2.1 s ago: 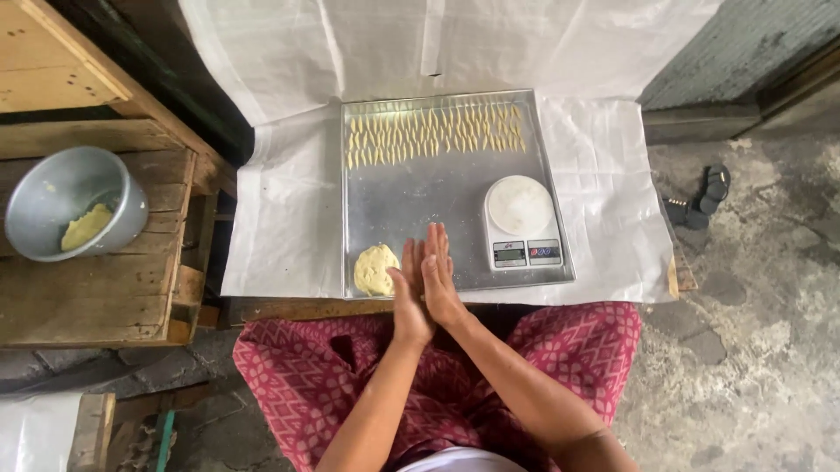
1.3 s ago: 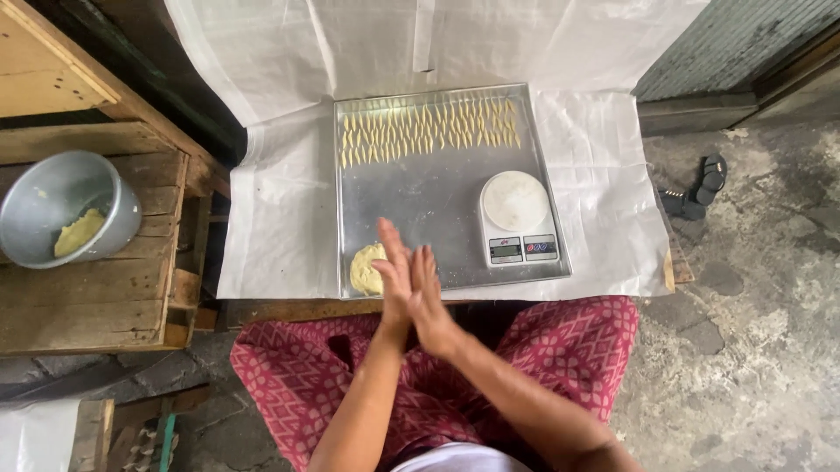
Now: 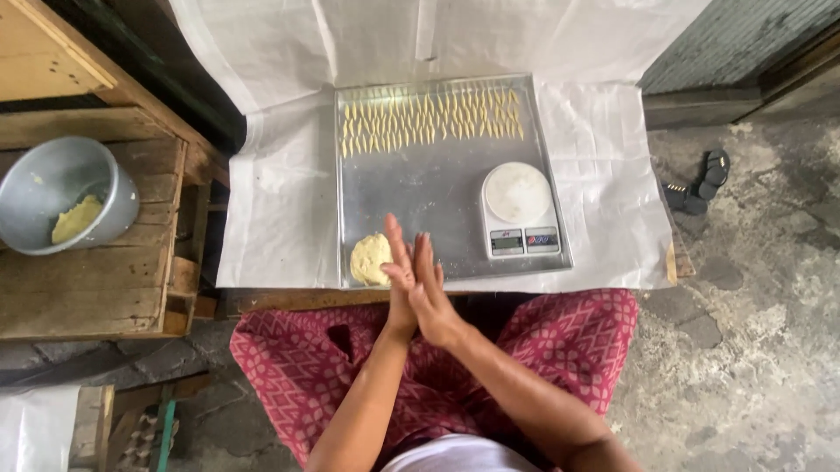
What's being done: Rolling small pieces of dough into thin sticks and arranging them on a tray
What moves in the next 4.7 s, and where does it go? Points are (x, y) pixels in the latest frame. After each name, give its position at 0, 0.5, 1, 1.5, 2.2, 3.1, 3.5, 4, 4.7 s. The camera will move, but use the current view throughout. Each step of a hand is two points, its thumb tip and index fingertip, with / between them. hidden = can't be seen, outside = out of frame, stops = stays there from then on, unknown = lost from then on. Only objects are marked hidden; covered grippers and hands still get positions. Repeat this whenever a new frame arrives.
thin tapered dough stick: hidden hidden hidden hidden hidden (416, 253) hidden hidden (428, 282)
left hand: (375, 269)/(383, 220) (377, 265)/(378, 212) (379, 261)/(387, 217) (375, 257)/(379, 204) (360, 264)/(379, 211) (349, 259)/(406, 209) (373, 265)/(413, 215) (366, 275)/(384, 219) (362, 254)/(393, 221)
right hand: (411, 328)/(416, 270) (415, 307)/(413, 255) (409, 299)/(407, 251) (398, 309)/(400, 253) (392, 299)/(403, 241) (411, 271)/(415, 235) (395, 314)/(408, 259) (397, 307)/(406, 253) (411, 279)/(405, 273)

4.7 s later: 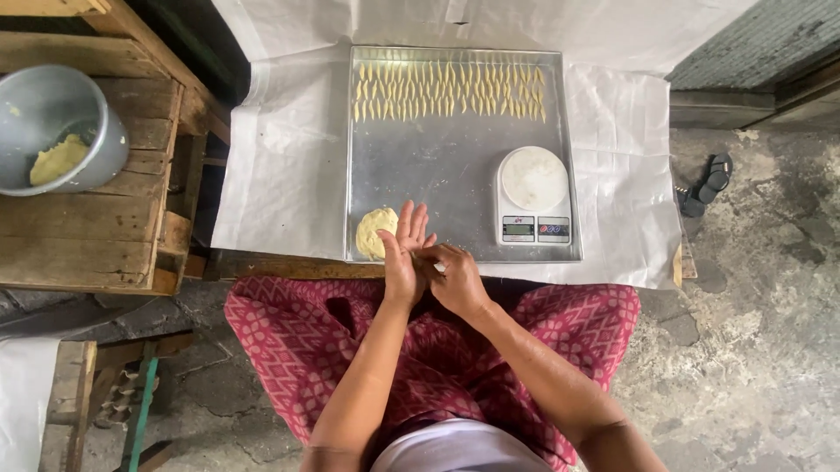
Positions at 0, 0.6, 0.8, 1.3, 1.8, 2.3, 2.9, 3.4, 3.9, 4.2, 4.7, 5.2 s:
thin tapered dough stick: (438, 267) (388, 154) (371, 140) (366, 135) (361, 129) stops
small pale dough piece: hidden hidden hidden hidden hidden hidden hidden hidden hidden (415, 230) (430, 244) (428, 254)
left hand: (371, 231)/(405, 197) (439, 246)/(428, 258) (439, 244)/(429, 256) (434, 241)/(428, 254) (428, 246)/(424, 256) (401, 230)/(398, 230) (400, 227)/(400, 228) (398, 227)/(400, 226) (400, 229)/(401, 229) (400, 232)/(402, 229) (422, 240)/(426, 245) (423, 240)/(425, 243)
right hand: (420, 261)/(414, 255) (392, 159)/(394, 161) (378, 148)/(380, 149) (368, 140)/(368, 142) (396, 216)/(395, 219) (399, 243)/(400, 241) (396, 243)/(401, 241) (397, 240)/(398, 240) (398, 246)/(398, 241) (412, 236)/(411, 233) (428, 242)/(427, 238) (434, 246)/(431, 241)

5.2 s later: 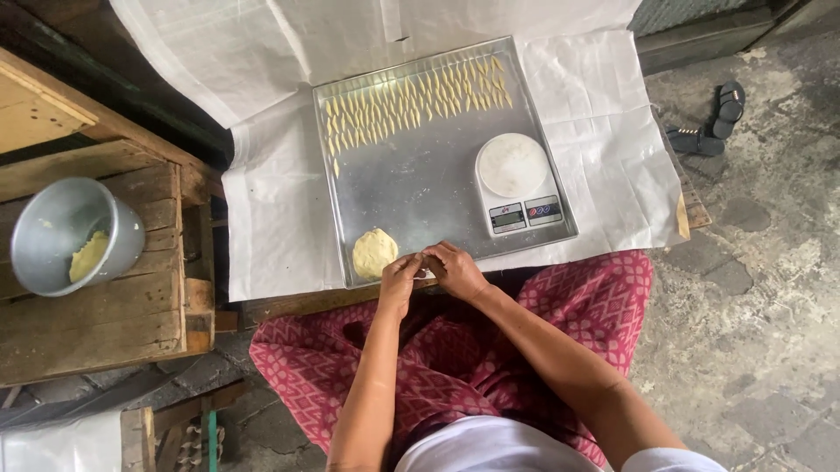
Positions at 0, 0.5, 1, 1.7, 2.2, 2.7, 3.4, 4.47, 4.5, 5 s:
small pale dough piece: (424, 267) (423, 268) (505, 173) (511, 162) (511, 162) hidden hidden hidden hidden (445, 257)
left hand: (420, 253)/(424, 255) (420, 253)/(425, 257) (379, 254)/(376, 254) (393, 247)/(393, 242) (398, 254)/(398, 250) (400, 256)/(400, 252) (430, 257)/(434, 253) (432, 267)/(427, 262) (432, 267)/(427, 261) (420, 263)/(418, 256)
right hand: (426, 259)/(422, 255) (430, 258)/(426, 252) (502, 180)/(506, 170) (562, 183)/(559, 177) (557, 192)/(554, 186) (510, 166)/(518, 155) (432, 264)/(432, 257) (438, 270)/(426, 263) (438, 269)/(427, 263) (443, 261)/(451, 256)

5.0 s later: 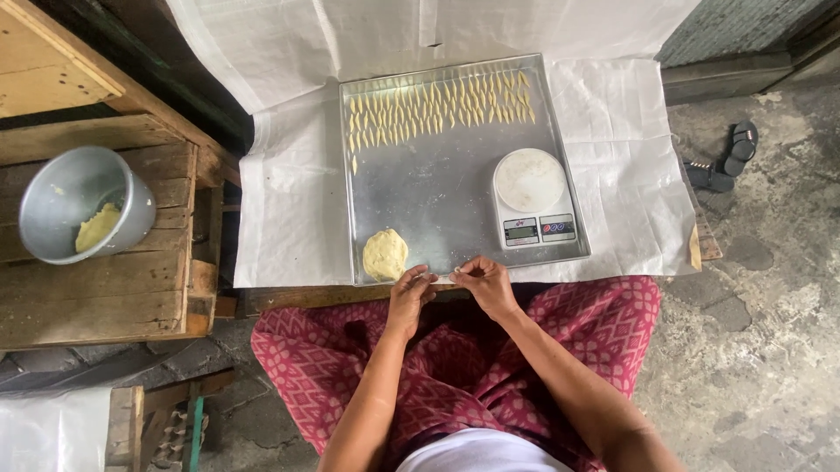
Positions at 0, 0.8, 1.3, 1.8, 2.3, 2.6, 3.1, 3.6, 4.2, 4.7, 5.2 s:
small pale dough piece: (457, 271) (463, 266) (456, 270) (454, 277) (438, 281) (439, 282) (440, 280) hidden hidden hidden hidden
left hand: (429, 275)/(427, 267) (432, 276)/(430, 268) (441, 276)/(443, 270) (444, 280)/(446, 272) (443, 285)/(437, 275) (442, 284)/(438, 277) (442, 286)/(437, 275) (447, 285)/(443, 274) (459, 283)/(455, 253) (396, 264)/(414, 230) (426, 259)/(407, 234)
right hand: (453, 275)/(461, 271) (461, 268)/(463, 259) (461, 271)/(456, 265) (448, 284)/(448, 273) (442, 290)/(444, 283) (442, 290)/(447, 288) (445, 286)/(442, 282) (444, 294)/(447, 289) (461, 229)/(458, 222) (430, 254)/(425, 227) (436, 288)/(421, 249)

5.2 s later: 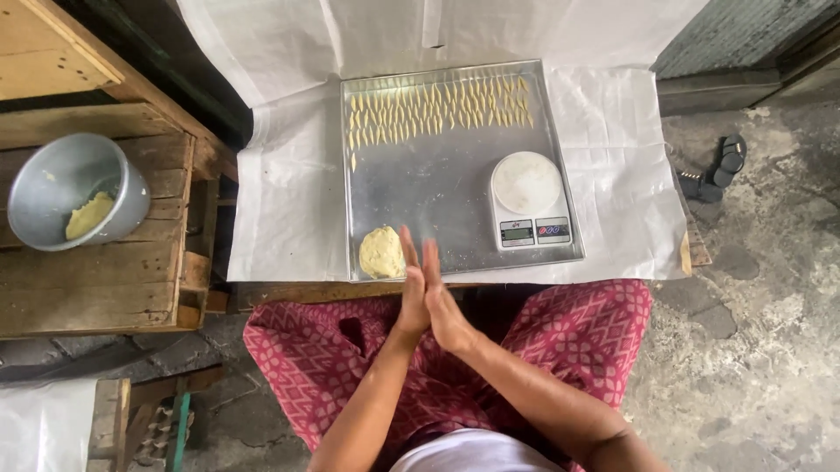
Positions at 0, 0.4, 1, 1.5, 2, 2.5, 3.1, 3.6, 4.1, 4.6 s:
left hand: (423, 255)/(405, 230) (433, 279)/(439, 231) (404, 289)/(408, 218) (402, 272)/(402, 224) (394, 272)/(401, 226) (423, 269)/(412, 228) (364, 270)/(379, 210) (356, 262)/(377, 210) (373, 265)/(385, 219) (361, 240)/(382, 204)
right hand: (434, 283)/(419, 244) (447, 273)/(439, 227) (445, 303)/(438, 246) (428, 331)/(449, 252) (428, 319)/(437, 243) (425, 266)/(439, 214) (415, 314)/(417, 251) (407, 303)/(413, 228) (407, 289)/(409, 226) (446, 250)/(431, 205)

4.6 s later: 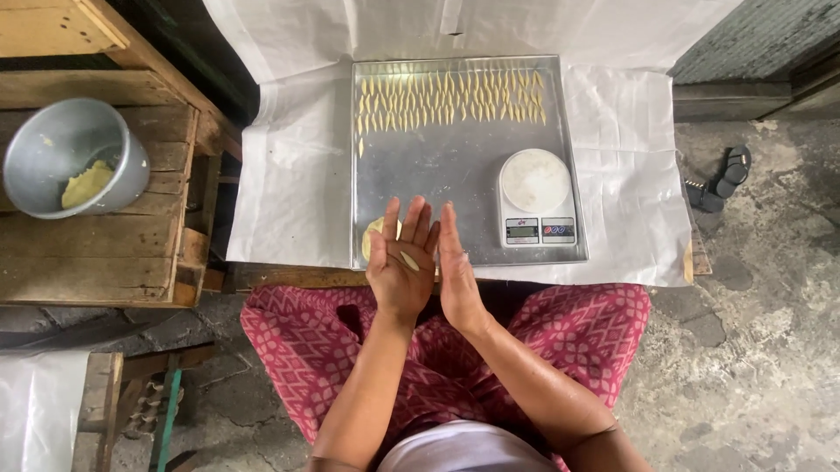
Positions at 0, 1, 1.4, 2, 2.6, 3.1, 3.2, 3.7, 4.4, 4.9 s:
left hand: (368, 234)/(392, 200) (361, 252)/(376, 200) (368, 273)/(375, 209) (373, 266)/(385, 202) (372, 261)/(380, 202) (369, 279)/(379, 202) (375, 280)/(387, 202) (363, 267)/(375, 201) (348, 257)/(383, 192) (361, 264)/(381, 199)
right hand: (457, 251)/(443, 204) (412, 283)/(426, 229) (413, 325)/(428, 247) (416, 318)/(418, 240) (410, 316)/(406, 249) (409, 322)/(407, 253) (407, 305)/(410, 242) (393, 307)/(403, 239) (403, 303)/(417, 224) (393, 329)/(405, 239)

